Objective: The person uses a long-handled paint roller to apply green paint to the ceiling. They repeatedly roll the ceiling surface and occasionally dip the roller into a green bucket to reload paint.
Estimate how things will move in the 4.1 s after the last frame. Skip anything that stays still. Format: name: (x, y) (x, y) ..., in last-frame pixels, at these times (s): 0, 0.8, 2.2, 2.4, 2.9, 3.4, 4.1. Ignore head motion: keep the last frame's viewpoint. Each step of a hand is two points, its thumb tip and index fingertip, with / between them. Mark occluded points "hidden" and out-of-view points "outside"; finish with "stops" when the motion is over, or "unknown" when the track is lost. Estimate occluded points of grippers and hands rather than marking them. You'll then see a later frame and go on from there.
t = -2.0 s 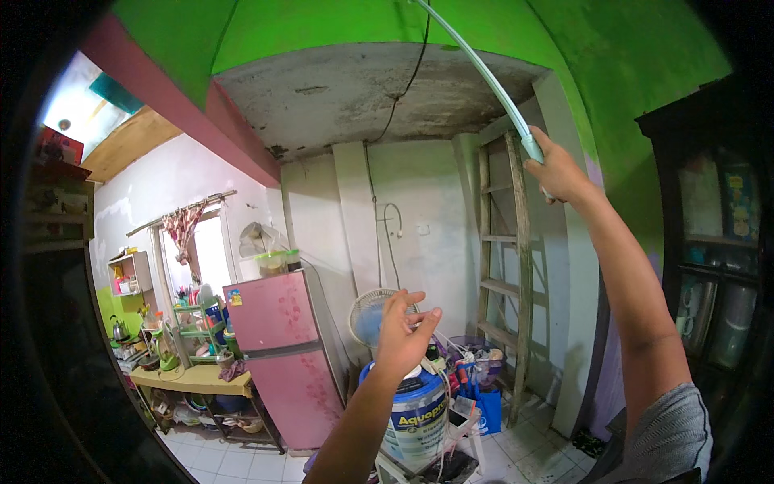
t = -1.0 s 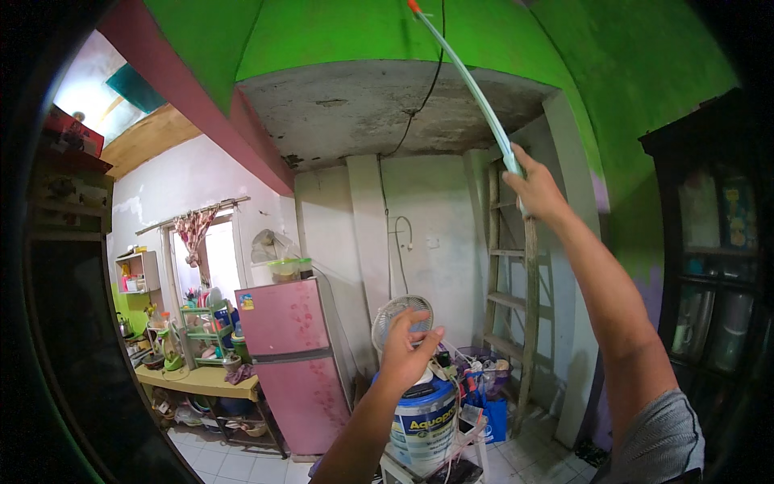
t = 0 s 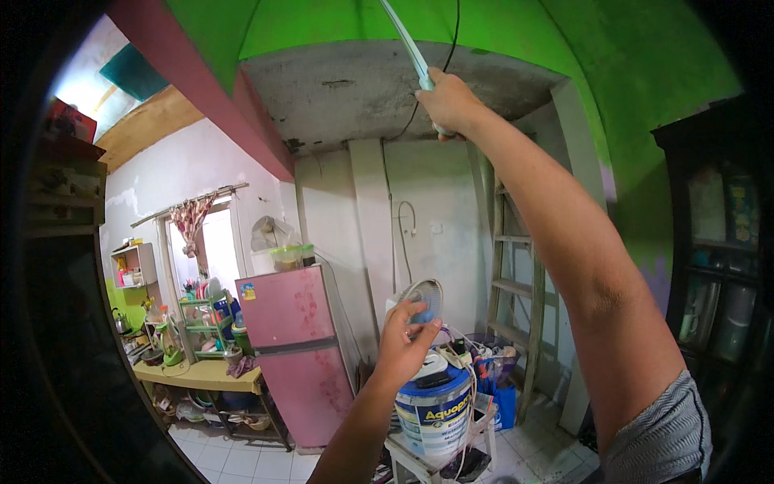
long-handled paint roller: (397, 24) (434, 150) (351, 212) (342, 190) (317, 99) (318, 126) (397, 236)
left hand: (434, 322)/(422, 306) (449, 233)/(460, 240) (368, 287)/(377, 291) (354, 281)/(348, 273) (329, 306)/(321, 293) (329, 315)/(324, 305) (408, 296)/(420, 291)
right hand: (423, 97)/(431, 83) (504, 412)/(529, 364) outside (389, 440)/(392, 446) (336, 192)/(341, 210) (337, 249)/(346, 265) outside

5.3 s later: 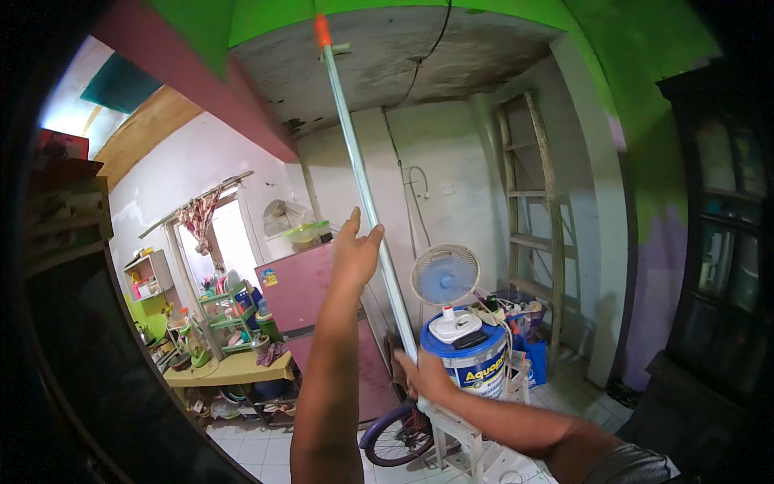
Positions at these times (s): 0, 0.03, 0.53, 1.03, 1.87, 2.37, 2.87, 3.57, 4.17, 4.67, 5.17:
long-handled paint roller: (352, 145) (340, 142) (311, 51) (332, 77) (426, 184) (559, 278) (657, 413) hidden outside outside (634, 475)
left hand: (363, 231)/(341, 215) (367, 232)/(345, 217) (332, 256)/(319, 244) (359, 259)/(351, 250) (457, 222)/(467, 222) (599, 297)/(596, 287) (660, 436)/(661, 428) outside outside outside outside
right hand: (391, 365)/(401, 378) (387, 345)/(397, 362) (332, 111)/(343, 144) (382, 203)/(397, 233) (543, 469)/(551, 464) outside (664, 472)/(664, 483) unknown

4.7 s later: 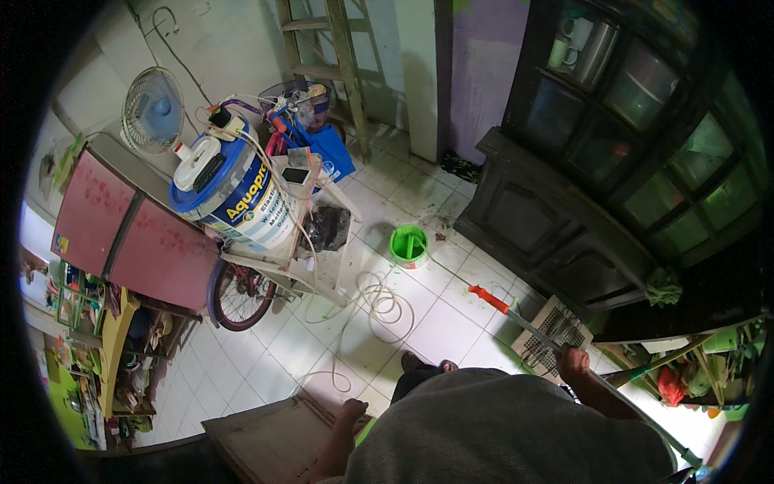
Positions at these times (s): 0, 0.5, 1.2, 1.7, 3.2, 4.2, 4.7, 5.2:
long-handled paint roller: (514, 316) (496, 295) (489, 263) (492, 261) (498, 254) (517, 294) (508, 311) (505, 317)
left hand: (366, 406)/(360, 408) (342, 393)/(339, 396) (364, 401)/(366, 406) (387, 394)/(385, 395) (402, 394)/(397, 396) (384, 408)/(383, 410) (377, 416)/(376, 417) (374, 416)/(373, 419)
right hand: (554, 356)/(563, 354) (536, 331)/(541, 330) (522, 278)/(529, 276) (529, 273)/(533, 270) (533, 263)/(537, 262) (555, 319)/(567, 311) (538, 343)/(553, 338) (536, 345)/(553, 344)

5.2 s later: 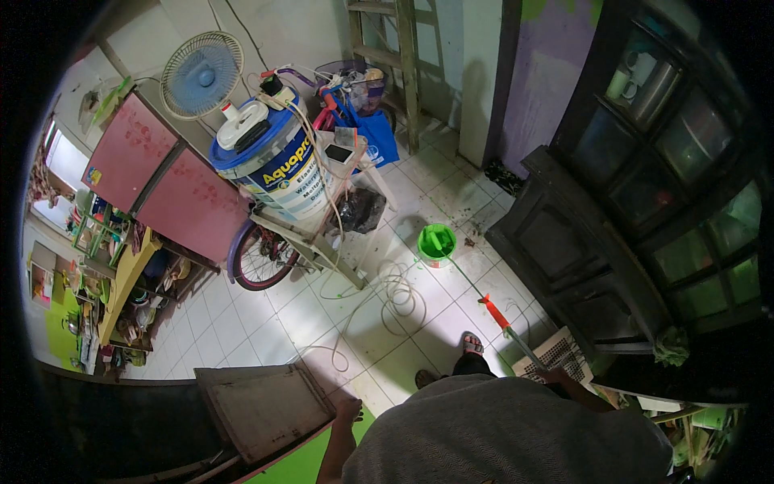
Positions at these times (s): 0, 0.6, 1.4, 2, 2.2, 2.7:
right hand: (536, 371)/(553, 374) (533, 374)/(543, 378) (530, 374)/(541, 382) (532, 384)/(533, 374) (529, 385)/(531, 374) (526, 380)/(537, 386)

